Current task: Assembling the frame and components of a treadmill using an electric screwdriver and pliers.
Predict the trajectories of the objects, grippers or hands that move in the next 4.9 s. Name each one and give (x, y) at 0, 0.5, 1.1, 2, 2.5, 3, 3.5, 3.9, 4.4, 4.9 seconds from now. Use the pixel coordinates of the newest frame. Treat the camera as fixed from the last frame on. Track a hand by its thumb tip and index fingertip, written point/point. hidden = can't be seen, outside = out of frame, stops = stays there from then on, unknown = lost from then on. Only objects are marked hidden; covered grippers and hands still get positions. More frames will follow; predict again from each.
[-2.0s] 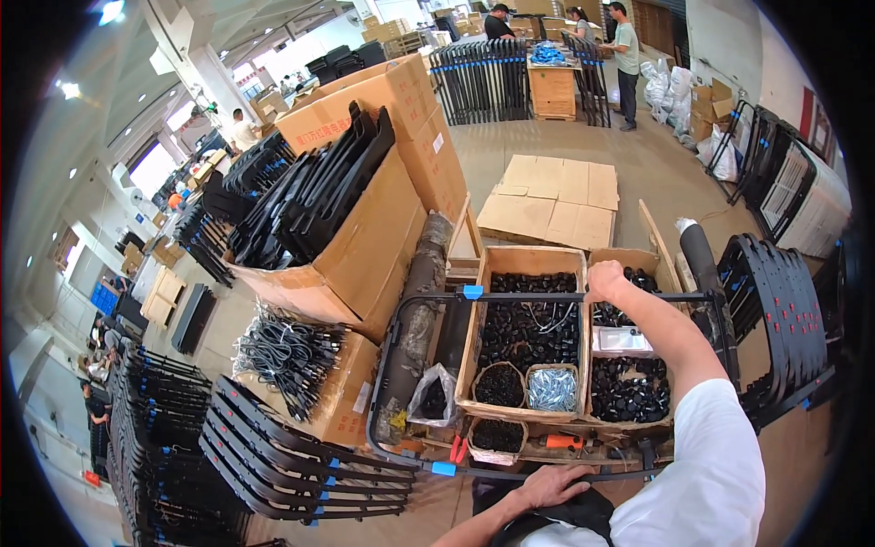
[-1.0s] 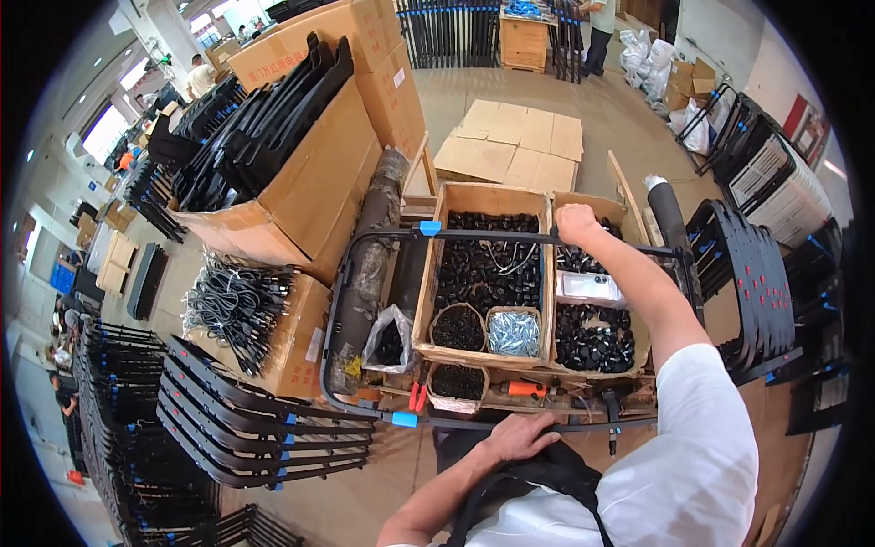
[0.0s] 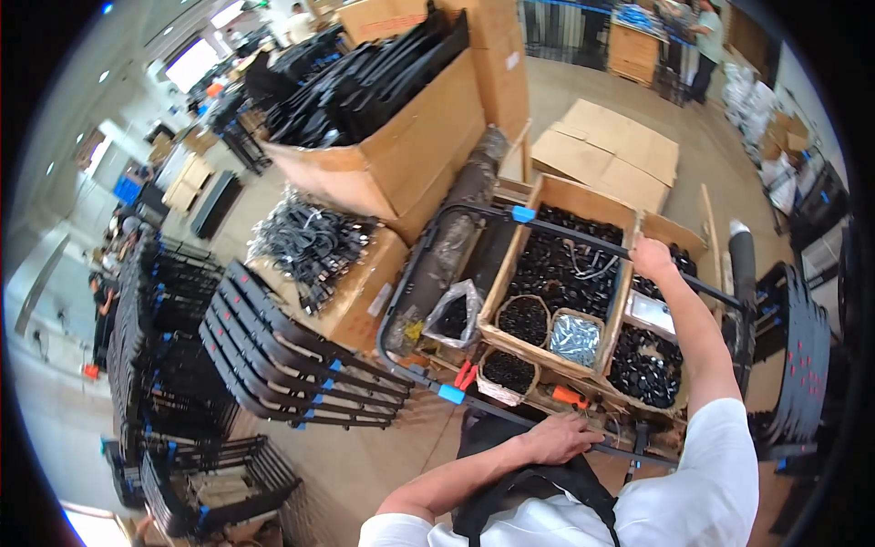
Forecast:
black power cable: hidden hidden (289, 239) (215, 183) (465, 358) (471, 356) (472, 367) (448, 333) (416, 281) (415, 282)
black tubular frame with blue clips: (554, 325) (562, 325) (551, 316) (562, 324) (546, 327) (546, 325) (539, 333) (538, 327) (526, 323) (555, 329)
left hand: (590, 449)/(600, 436) (574, 422)/(600, 392) (293, 234)/(293, 238) (227, 194)/(224, 187) (462, 379)/(459, 377) (471, 381)/(465, 376) (470, 386)/(462, 382) (449, 355)/(444, 355) (416, 305)/(413, 307) (412, 306)/(409, 303)
right hand: (633, 256)/(639, 245) (639, 270)/(646, 259) (596, 441)/(605, 416) (605, 434)/(628, 436) (609, 428)/(633, 410) (608, 430)/(629, 434) (606, 432)/(623, 431) (615, 433)/(628, 434) (602, 433)/(616, 431) (594, 426)/(610, 436)

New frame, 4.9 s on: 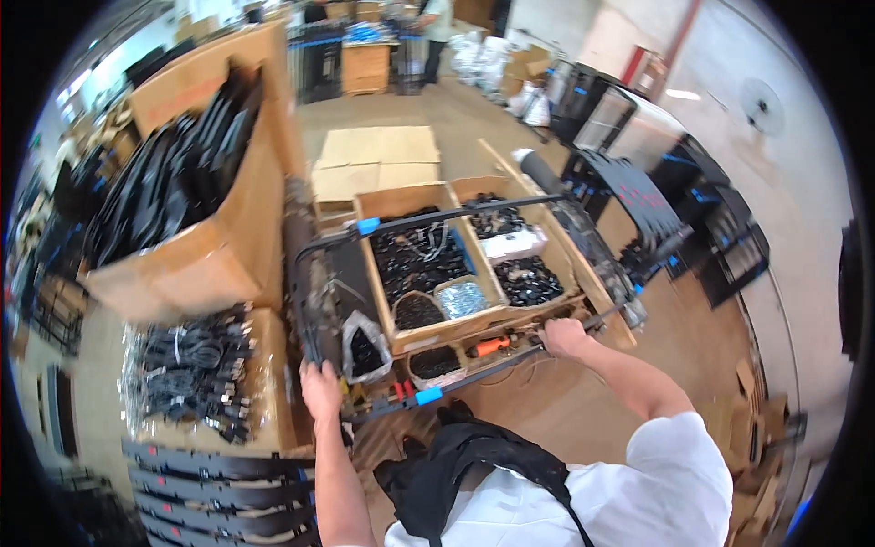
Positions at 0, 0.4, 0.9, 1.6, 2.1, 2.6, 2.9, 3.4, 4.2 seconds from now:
black power cable: (310, 342) (308, 341) (290, 348) (290, 357) (302, 344) (316, 345) stops
black tubular frame with blue clips: (458, 294) (475, 297) (485, 287) (478, 288) (465, 296) (462, 286) stops
left hand: (325, 364)/(316, 366) (321, 362)/(309, 364) (303, 366)/(288, 374) (306, 379)/(295, 386) (320, 367)/(308, 374) (331, 363)/(321, 367) stops
right hand: (538, 337)/(553, 335) (583, 315)/(589, 321) (612, 285)/(619, 278) (608, 281)/(614, 277) (547, 354)/(543, 342) (550, 350)/(549, 339) (549, 342)/(558, 333) (545, 344)/(553, 339) (541, 350)/(558, 341)

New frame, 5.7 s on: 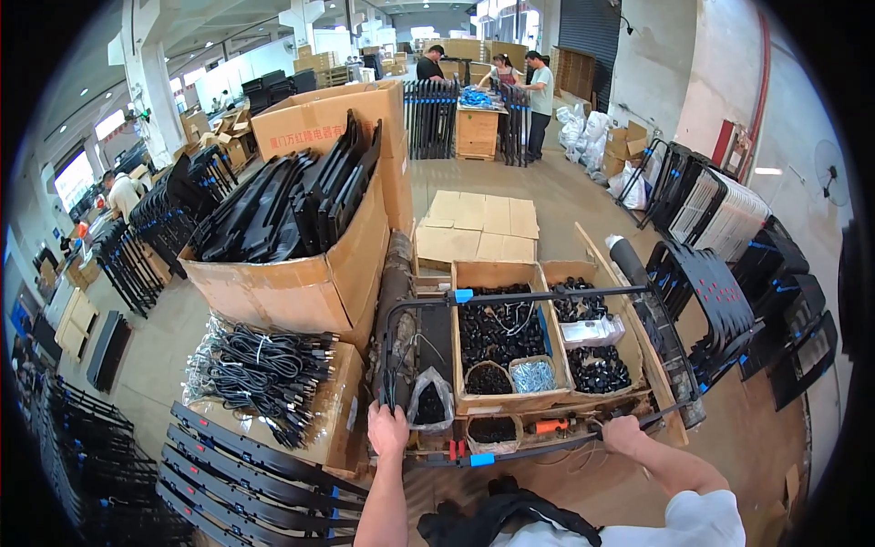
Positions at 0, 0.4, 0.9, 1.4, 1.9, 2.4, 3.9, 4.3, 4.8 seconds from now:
right hand: (609, 439)/(612, 438) (598, 437)/(611, 433) (611, 445)/(617, 444) (596, 440)/(605, 429) (597, 435)/(613, 435) (594, 452)/(612, 438) (593, 436)/(604, 427) (591, 442)/(610, 424) (596, 450)/(611, 437)

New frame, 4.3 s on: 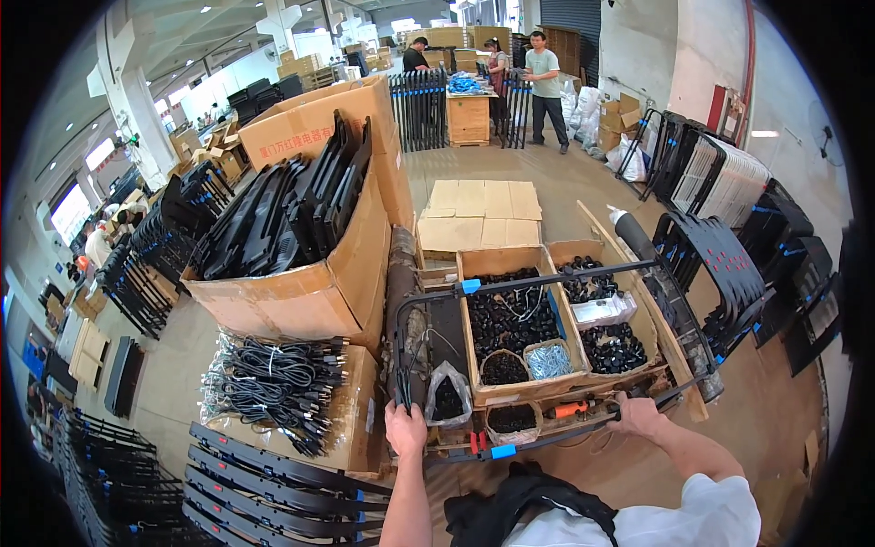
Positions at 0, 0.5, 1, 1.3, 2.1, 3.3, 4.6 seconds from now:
black power cable: (403, 386) (404, 385) (407, 388) (397, 386) (503, 414) (550, 400) (473, 494)
right hand: (611, 422)/(629, 402) (617, 430)/(631, 415) (615, 418)/(622, 408) (614, 411)/(624, 403) (541, 303)/(534, 313) (561, 416)/(566, 418) (482, 499)/(490, 513)

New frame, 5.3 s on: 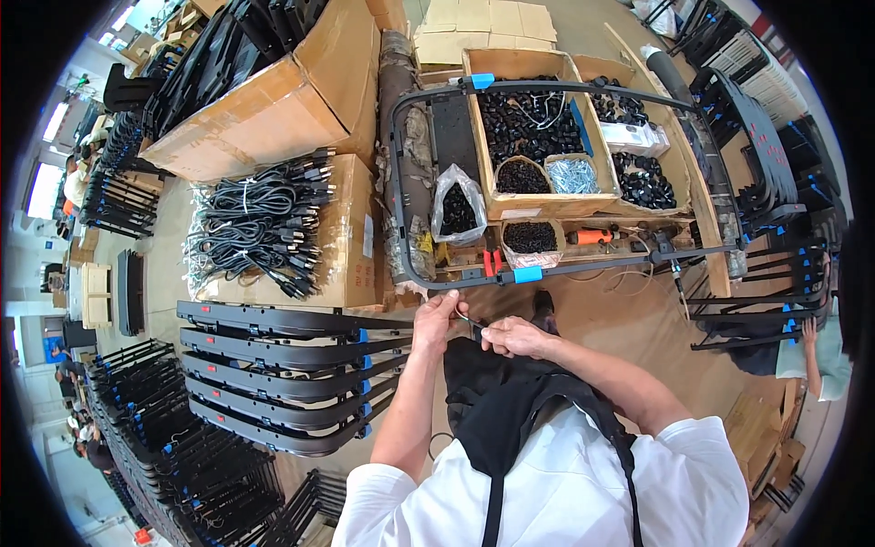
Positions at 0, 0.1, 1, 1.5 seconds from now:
black power cable: (474, 328) (476, 326) (466, 324) (464, 308)
left hand: (453, 293)/(462, 298) (452, 291)/(462, 295) (449, 294)/(455, 298) (434, 326)/(423, 322)
right hand: (483, 331)/(489, 351) (483, 331)/(489, 351) (473, 335)/(477, 353) (466, 317)/(460, 337)

